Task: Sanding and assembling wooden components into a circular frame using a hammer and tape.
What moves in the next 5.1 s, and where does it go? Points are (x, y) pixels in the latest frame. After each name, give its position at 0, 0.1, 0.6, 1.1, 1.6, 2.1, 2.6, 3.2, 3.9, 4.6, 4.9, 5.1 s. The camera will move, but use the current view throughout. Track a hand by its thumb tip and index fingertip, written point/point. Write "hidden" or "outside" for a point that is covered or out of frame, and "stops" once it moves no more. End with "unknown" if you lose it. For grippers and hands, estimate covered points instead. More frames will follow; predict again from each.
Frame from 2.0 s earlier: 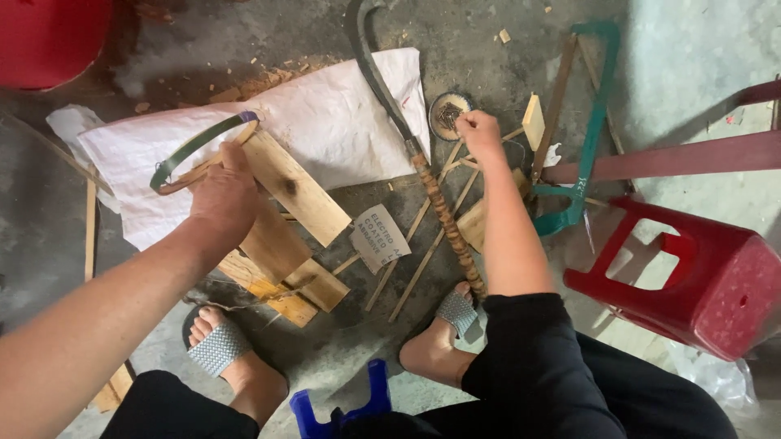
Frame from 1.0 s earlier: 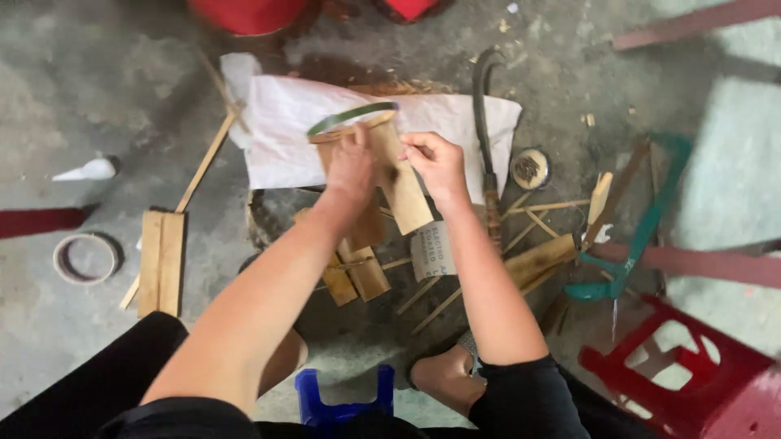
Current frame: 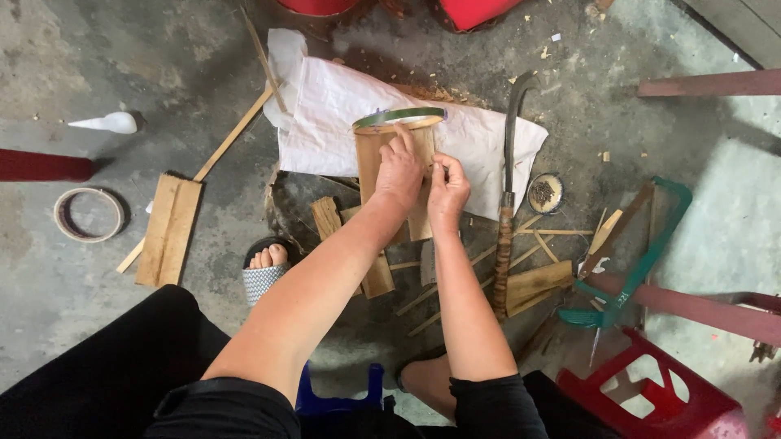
left hand: (410, 156)/(400, 136) (409, 156)/(401, 136) (410, 155)/(401, 136) (412, 160)/(398, 144) (410, 160)/(405, 138) (414, 158)/(415, 126) (415, 161)/(415, 136) (400, 127)/(403, 123) (405, 119)/(402, 121) (406, 119)/(403, 125) (413, 118)/(405, 128) (416, 121)/(392, 112)
right hand: (438, 163)/(434, 157) (436, 163)/(432, 156) (437, 164)/(433, 158) (435, 165)/(431, 161) (415, 121)/(415, 124) (421, 122)/(419, 122) (423, 125)/(428, 134) (420, 119)/(411, 116) (422, 127)/(413, 113) (421, 132)/(414, 108) (436, 186)/(443, 171) (417, 201)/(409, 200)

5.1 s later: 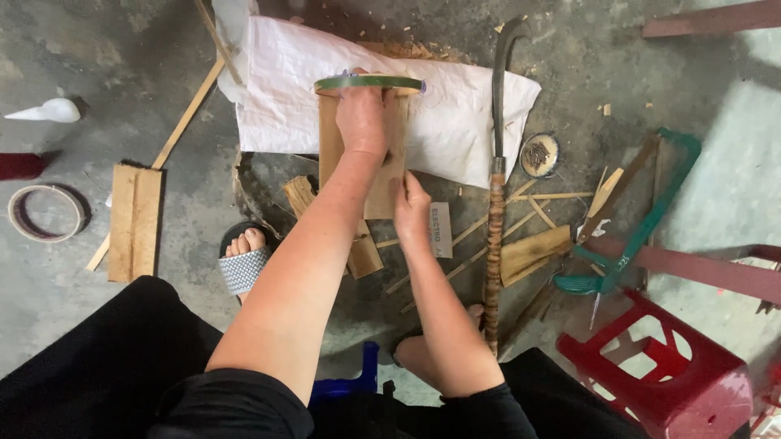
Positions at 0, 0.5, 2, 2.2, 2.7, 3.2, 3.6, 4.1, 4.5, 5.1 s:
claw hammer with wooden handle: (533, 305) (533, 305) (533, 305) (533, 305) (533, 305) (558, 293) (627, 385) (636, 388) (629, 353) (621, 354)
green hacksaw: (641, 212) (641, 212) (641, 212) (641, 212) (641, 212) (641, 212) (630, 231) (602, 272) (598, 269) (588, 271)
left hand: (391, 86)/(363, 79) (388, 89)/(385, 97) (382, 89)/(385, 99) (380, 89)/(379, 99) (382, 89)/(382, 100) (387, 89)/(384, 97) (385, 89)/(383, 94) (381, 85)/(381, 96) (384, 88)/(384, 95) (393, 90)/(392, 98)
right hand: (396, 177)/(389, 176) (395, 179)/(387, 173) (501, 239)/(499, 238) (520, 250)/(519, 248) (549, 275)/(547, 273) (550, 293)/(577, 291) (588, 330)/(597, 323) (575, 356)/(580, 360) (574, 343)/(580, 348) (571, 344)/(572, 347)

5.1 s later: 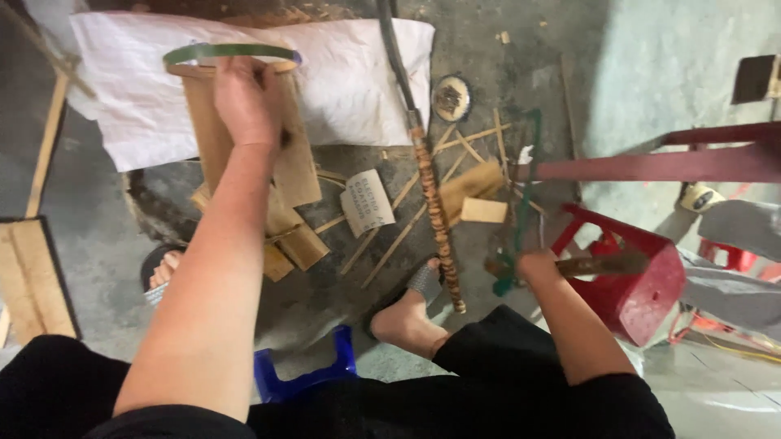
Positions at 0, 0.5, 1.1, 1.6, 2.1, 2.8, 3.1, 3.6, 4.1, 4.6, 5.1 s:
wooden slats with green bamboo hoop: (246, 123) (244, 121) (247, 116) (245, 118) (251, 123) (263, 129) (257, 127) stops
claw hammer with wooden handle: (567, 265) (580, 275) (586, 325) (588, 258) (463, 261) (161, 197) (185, 179) (190, 170) (178, 166) (165, 166) (171, 170)
right hand: (524, 269)/(526, 271) (517, 275)/(530, 264) (546, 277)/(554, 279) (557, 246)/(571, 245) (457, 203)/(477, 187) (307, 160)/(323, 136) (306, 151)/(318, 132) (299, 145)/(312, 127) stops

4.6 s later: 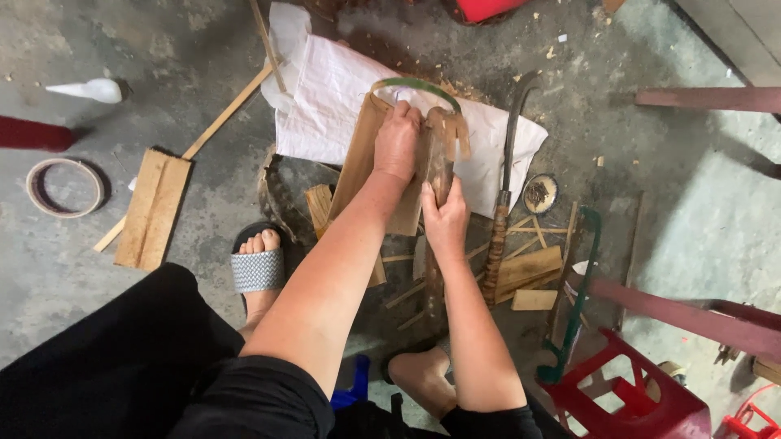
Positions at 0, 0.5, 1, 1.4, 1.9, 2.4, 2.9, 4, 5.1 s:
claw hammer with wooden handle: (439, 189) (439, 192) (451, 215) (451, 219) (450, 216) (435, 196) stops
right hand: (425, 185)/(440, 174) (425, 185)/(438, 175) (438, 210)/(446, 210) (438, 215)/(447, 217) (438, 214)/(448, 210) (420, 194)/(435, 183) (420, 191)/(437, 180) stops

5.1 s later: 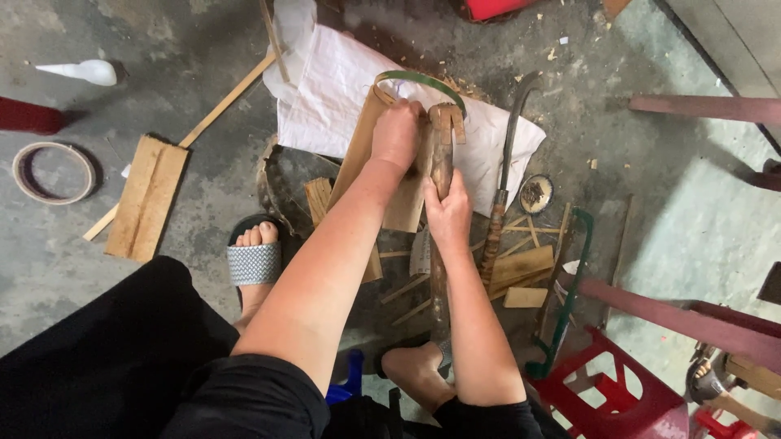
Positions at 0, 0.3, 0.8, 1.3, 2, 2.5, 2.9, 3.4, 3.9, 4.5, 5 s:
left hand: (409, 120)/(418, 119) (414, 120)/(419, 120) (410, 116)/(415, 119) (410, 116)/(416, 119) (409, 114)/(414, 117) (411, 114)/(415, 118) (408, 117)/(415, 117) (413, 108)/(407, 108) (392, 110)/(381, 85) (415, 145)/(417, 126) (430, 171)/(434, 128)

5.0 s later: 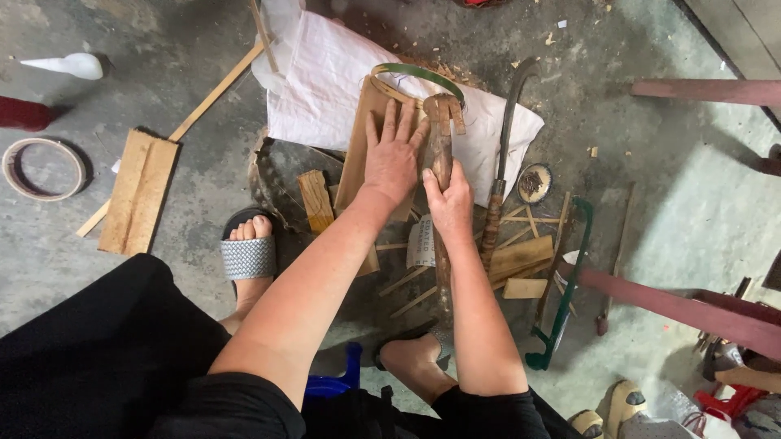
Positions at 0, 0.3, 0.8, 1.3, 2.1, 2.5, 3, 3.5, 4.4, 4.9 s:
wooden slats with green bamboo hoop: (388, 143) (389, 142) (388, 141) (387, 142) (386, 142) (386, 139) (385, 140) (382, 138) (397, 140) (408, 147)
claw hammer with wooden handle: (442, 177) (443, 176) (444, 175) (445, 170) (447, 172) (449, 169) (447, 171) (454, 173) (454, 196) (453, 191)
left hand: (424, 165)/(428, 121) (426, 161)/(427, 119) (424, 155)/(428, 118) (426, 156)/(428, 118) (423, 153)/(429, 120) (427, 154)/(430, 117) (428, 155)/(429, 122) (424, 150)/(432, 117) (386, 110)/(364, 89) (385, 120)/(385, 83)
right hand: (423, 171)/(439, 160) (431, 170)/(443, 160) (424, 174)/(444, 158) (426, 170)/(445, 151) (430, 173)/(447, 155) (430, 173)/(445, 154) (431, 170)/(445, 153) (438, 173)/(453, 156) (440, 190)/(445, 185) (440, 187)/(447, 176)

